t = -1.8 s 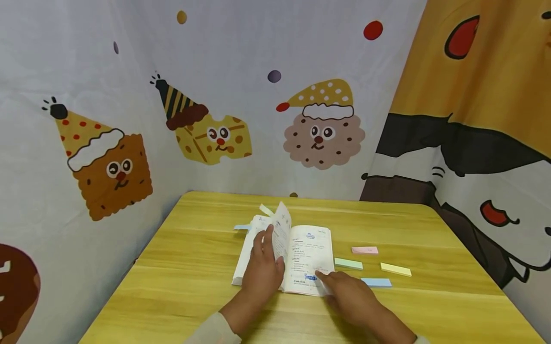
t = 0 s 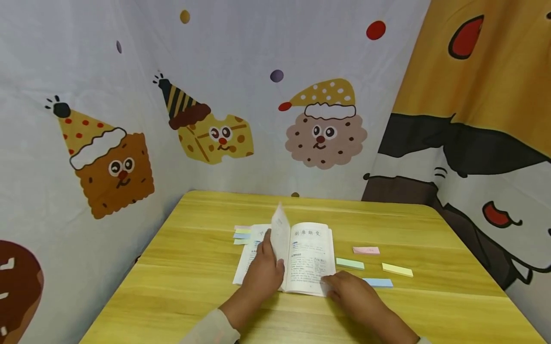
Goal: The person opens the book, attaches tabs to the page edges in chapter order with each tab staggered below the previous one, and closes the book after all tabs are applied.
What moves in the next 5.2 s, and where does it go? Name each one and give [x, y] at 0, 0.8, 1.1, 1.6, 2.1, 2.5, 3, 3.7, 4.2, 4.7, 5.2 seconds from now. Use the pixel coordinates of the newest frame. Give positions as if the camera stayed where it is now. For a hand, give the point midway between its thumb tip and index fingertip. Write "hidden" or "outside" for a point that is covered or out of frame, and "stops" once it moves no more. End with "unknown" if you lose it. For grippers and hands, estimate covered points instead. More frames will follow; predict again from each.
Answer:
left hand: [278, 245] [292, 271] [304, 284] [301, 277] [277, 244] [276, 245] [302, 281] [284, 245] [296, 281] [301, 281] [275, 244]
right hand: [328, 290] [328, 290] [329, 290] [327, 280] [322, 291] [324, 287] [325, 283] [323, 290] [327, 289] [327, 277] [325, 290]

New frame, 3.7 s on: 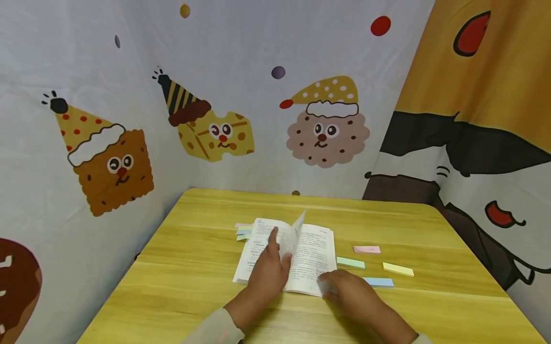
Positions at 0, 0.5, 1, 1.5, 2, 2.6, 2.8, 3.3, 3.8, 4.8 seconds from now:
left hand: [286, 244] [297, 280] [302, 281] [276, 244] [301, 283] [288, 248] [276, 244] [295, 273] [303, 281] [302, 280]
right hand: [324, 290] [329, 288] [329, 277] [326, 289] [327, 279] [323, 289] [324, 292] [327, 287] [325, 278] unknown

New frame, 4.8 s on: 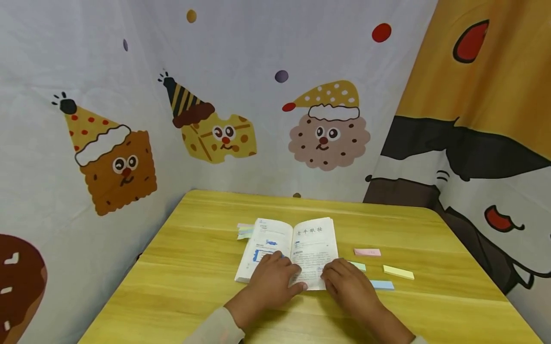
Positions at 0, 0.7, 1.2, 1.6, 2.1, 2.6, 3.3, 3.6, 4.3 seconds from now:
left hand: [303, 281] [281, 243] [298, 277] [304, 285] [295, 265] [290, 262] [301, 276] [284, 247] [296, 279]

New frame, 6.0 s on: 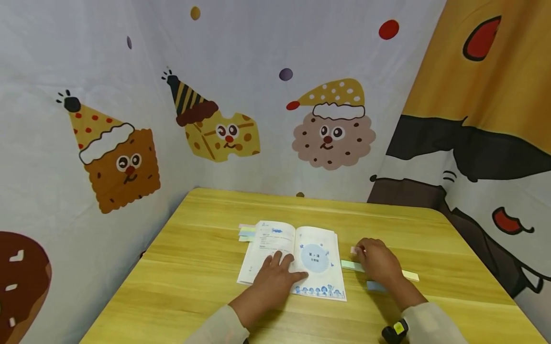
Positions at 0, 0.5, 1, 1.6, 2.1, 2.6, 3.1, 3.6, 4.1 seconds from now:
pink sticky tab: [360, 250] [342, 255] [340, 255] stops
left hand: [300, 282] [300, 282] [301, 282] [301, 282] [300, 282] [300, 283] [299, 283] [297, 284] [284, 277]
right hand: [358, 252] [338, 257] [337, 259] [337, 259] [337, 259] [334, 261] [332, 273] [325, 294] [321, 297]

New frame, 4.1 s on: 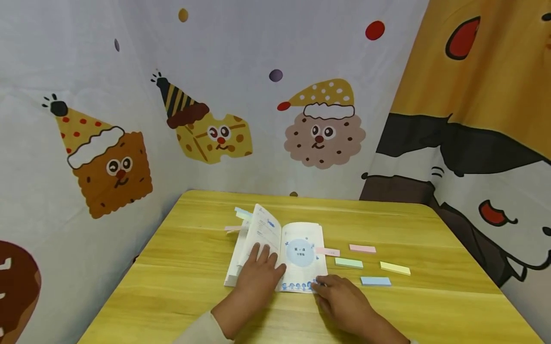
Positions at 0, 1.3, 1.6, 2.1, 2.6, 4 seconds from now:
yellow-covered paperback book: [279, 254] [294, 250] [300, 254] [300, 254] [300, 256] [289, 256]
left hand: [279, 275] [310, 313] [302, 313] [286, 271] [302, 291] [292, 291]
right hand: [315, 294] [328, 302] [328, 293] [331, 281] [320, 291] [310, 295]

